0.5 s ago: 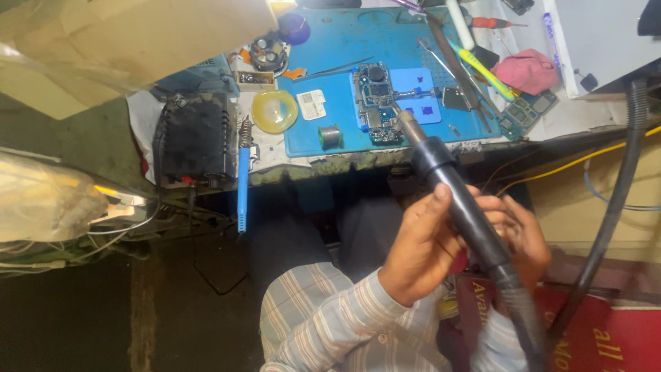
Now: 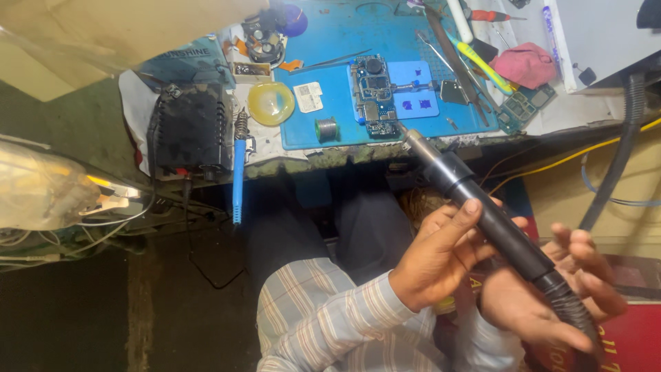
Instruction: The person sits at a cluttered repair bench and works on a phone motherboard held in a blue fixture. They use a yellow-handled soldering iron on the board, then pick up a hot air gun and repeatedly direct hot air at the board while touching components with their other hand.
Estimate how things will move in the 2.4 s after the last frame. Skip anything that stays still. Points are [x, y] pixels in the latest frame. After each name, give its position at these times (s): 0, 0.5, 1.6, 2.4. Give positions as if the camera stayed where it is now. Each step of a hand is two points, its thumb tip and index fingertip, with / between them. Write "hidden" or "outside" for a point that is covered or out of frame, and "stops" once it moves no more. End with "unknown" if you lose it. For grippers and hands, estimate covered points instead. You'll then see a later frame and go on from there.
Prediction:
black hot air gun: [496, 224] [494, 205] [496, 184] [498, 131]
left hand: [471, 203]/[495, 208] [473, 204]/[502, 205] [428, 221]/[445, 219] [288, 198]/[300, 194]
right hand: [588, 343]/[596, 275] [624, 357]/[565, 267] [620, 309]/[572, 227] [628, 154]/[574, 141]

